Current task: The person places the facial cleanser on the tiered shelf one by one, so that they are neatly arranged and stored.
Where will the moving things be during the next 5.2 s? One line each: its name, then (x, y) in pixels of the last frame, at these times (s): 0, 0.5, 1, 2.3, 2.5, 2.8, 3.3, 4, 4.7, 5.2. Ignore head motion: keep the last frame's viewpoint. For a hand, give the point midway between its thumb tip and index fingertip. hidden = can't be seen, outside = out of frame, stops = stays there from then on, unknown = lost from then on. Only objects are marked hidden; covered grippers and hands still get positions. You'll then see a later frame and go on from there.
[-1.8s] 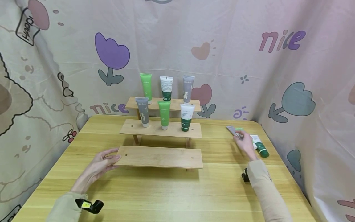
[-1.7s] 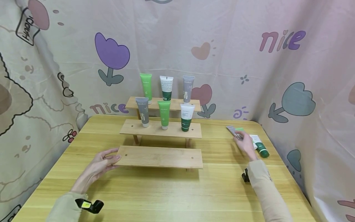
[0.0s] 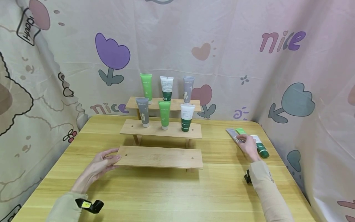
gray facial cleanser tube: (235, 137) (234, 142) (233, 141) (227, 135) (225, 133) (223, 131) (217, 128) (204, 129) (181, 133) (166, 136)
right hand: (236, 140) (235, 142) (234, 143) (225, 138) (223, 136) (221, 133) (215, 131) (200, 133) (177, 137) (161, 140)

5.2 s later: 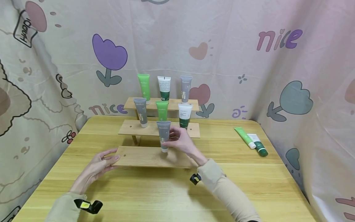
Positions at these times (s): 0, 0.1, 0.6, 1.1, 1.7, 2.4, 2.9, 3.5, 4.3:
gray facial cleanser tube: (164, 136) (161, 137) (147, 141) (139, 143) stops
right hand: (159, 140) (156, 140) (142, 144) (134, 146) (133, 146) (133, 147) (173, 139) (228, 132) (237, 139)

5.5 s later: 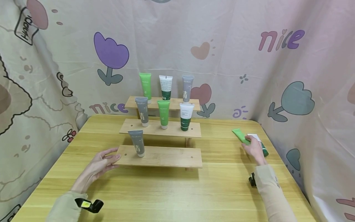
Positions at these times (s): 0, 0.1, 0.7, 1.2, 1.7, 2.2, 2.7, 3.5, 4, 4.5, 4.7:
light green facial cleanser tube: (243, 138) (242, 138) (238, 143) (238, 144) (237, 142) (234, 139) (230, 136) (217, 135) (206, 137) (195, 137) (190, 138)
right hand: (242, 141) (242, 141) (241, 143) (239, 146) (239, 146) (235, 143) (227, 141) (214, 140) (203, 141) (190, 143) (186, 144)

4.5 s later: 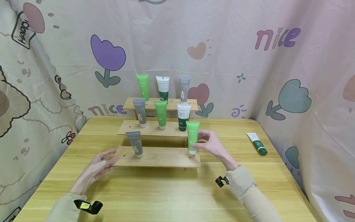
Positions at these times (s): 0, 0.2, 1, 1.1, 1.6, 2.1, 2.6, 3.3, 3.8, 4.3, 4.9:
light green facial cleanser tube: (192, 137) (187, 138) (173, 141) (171, 141) (165, 143) (162, 144) stops
right hand: (188, 142) (184, 144) (167, 145) (165, 146) (160, 147) (157, 148) (157, 149) (157, 149) (162, 147) (197, 137) (238, 133)

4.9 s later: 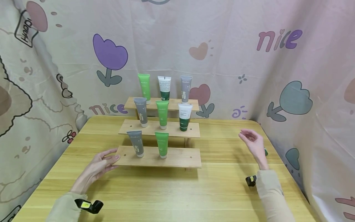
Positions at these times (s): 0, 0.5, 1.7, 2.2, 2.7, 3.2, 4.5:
white and dark green cleanser tube: (258, 144) (258, 144) (256, 144) (254, 144) (249, 147) stops
right hand: (239, 134) (248, 139) (251, 143) (252, 145) (250, 147) (250, 149) (247, 149)

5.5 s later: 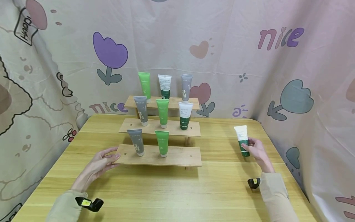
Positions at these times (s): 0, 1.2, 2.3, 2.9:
white and dark green cleanser tube: (243, 141) (223, 139) (201, 141) (192, 142)
right hand: (242, 143) (220, 140) (198, 142) (188, 143)

